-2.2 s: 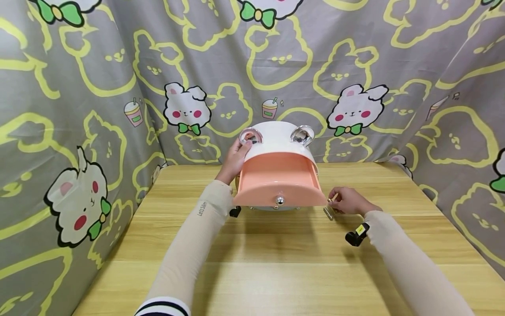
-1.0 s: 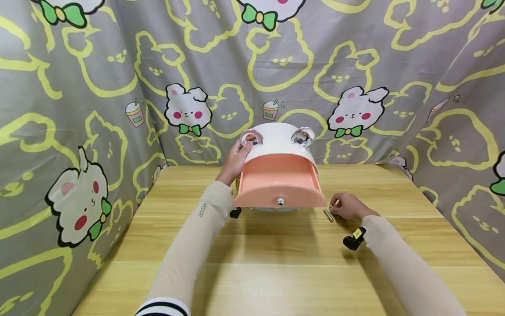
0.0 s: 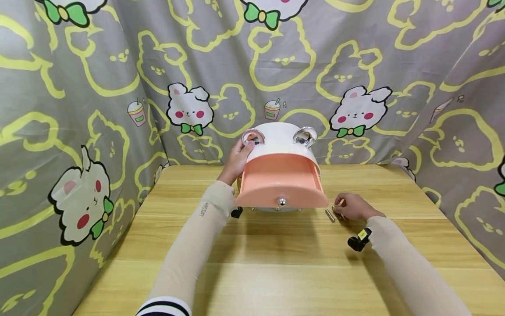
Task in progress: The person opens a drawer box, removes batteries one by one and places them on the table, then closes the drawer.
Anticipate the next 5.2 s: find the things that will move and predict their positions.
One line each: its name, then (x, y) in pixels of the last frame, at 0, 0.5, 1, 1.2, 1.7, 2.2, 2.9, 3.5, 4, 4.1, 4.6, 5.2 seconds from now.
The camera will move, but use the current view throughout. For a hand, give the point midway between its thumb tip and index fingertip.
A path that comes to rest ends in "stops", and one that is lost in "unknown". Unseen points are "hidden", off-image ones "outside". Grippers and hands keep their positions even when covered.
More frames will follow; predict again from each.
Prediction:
right hand: (336, 210) (338, 204) (335, 190) (333, 184) (328, 176) (322, 172) (307, 172) (294, 181) (287, 185) (286, 187) (288, 191) (284, 193)

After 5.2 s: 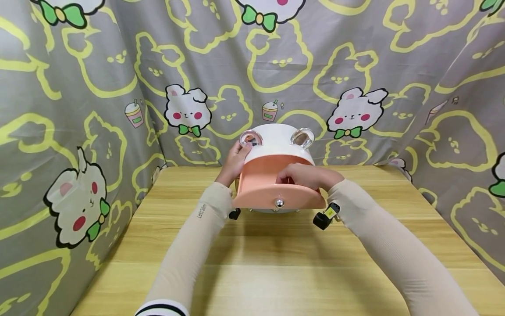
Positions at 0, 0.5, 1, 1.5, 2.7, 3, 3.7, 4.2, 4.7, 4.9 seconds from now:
black and copper battery: hidden hidden hidden hidden (282, 178) (283, 176) (285, 171) (294, 168) (304, 166) (309, 166)
right hand: (282, 194) (281, 198) (282, 199) (278, 192) (278, 176) (279, 174) (281, 168) (291, 163) (301, 162) (305, 162)

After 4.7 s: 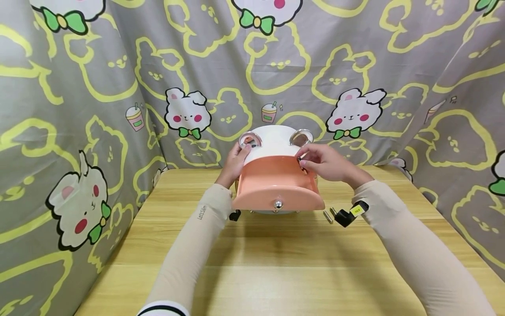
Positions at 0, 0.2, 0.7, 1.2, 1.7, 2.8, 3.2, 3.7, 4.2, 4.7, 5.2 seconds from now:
black and copper battery: (302, 166) (307, 166) (315, 167) (322, 172) (329, 180) (337, 201) (340, 208) (341, 213) stops
right hand: (299, 162) (303, 162) (314, 162) (321, 167) (327, 176) (336, 197) (339, 205) (339, 213) (339, 214) (340, 213) (339, 207)

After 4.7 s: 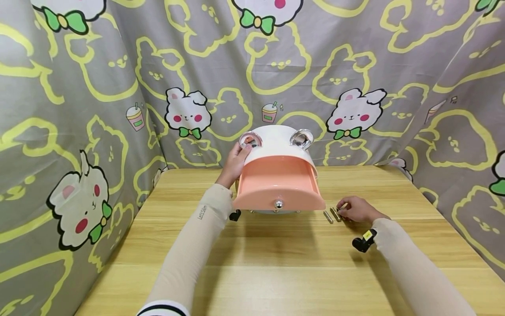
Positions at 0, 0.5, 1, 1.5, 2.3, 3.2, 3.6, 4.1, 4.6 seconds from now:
right hand: (340, 213) (339, 207) (334, 185) (307, 172) (266, 193) (277, 205) (280, 205) (281, 206) (287, 205)

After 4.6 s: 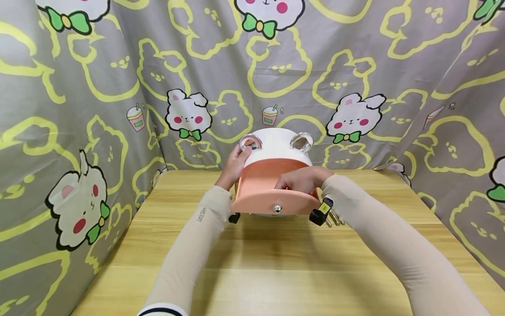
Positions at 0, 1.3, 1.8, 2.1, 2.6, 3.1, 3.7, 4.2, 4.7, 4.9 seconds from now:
black and copper battery: hidden (276, 185) (275, 181) (276, 181) (276, 178) (278, 176) (281, 174) (287, 167) (298, 164) (303, 163)
right hand: (287, 207) (275, 194) (276, 186) (276, 186) (275, 182) (276, 181) (280, 178) (285, 170) (296, 166) (302, 166)

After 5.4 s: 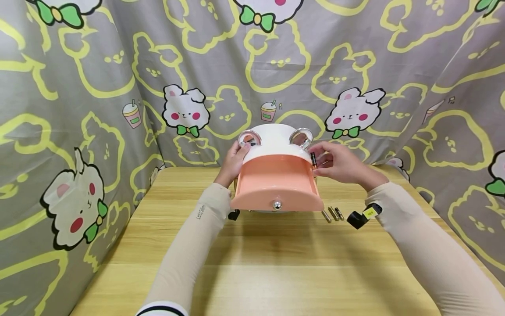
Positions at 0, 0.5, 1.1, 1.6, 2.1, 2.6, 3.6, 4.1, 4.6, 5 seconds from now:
black and copper battery: (313, 161) (325, 163) (331, 174) (329, 181) (325, 192) (324, 197) (324, 201) stops
right hand: (312, 163) (324, 166) (332, 177) (330, 184) (325, 195) (324, 198) (322, 204) (324, 202) (325, 185) (321, 164)

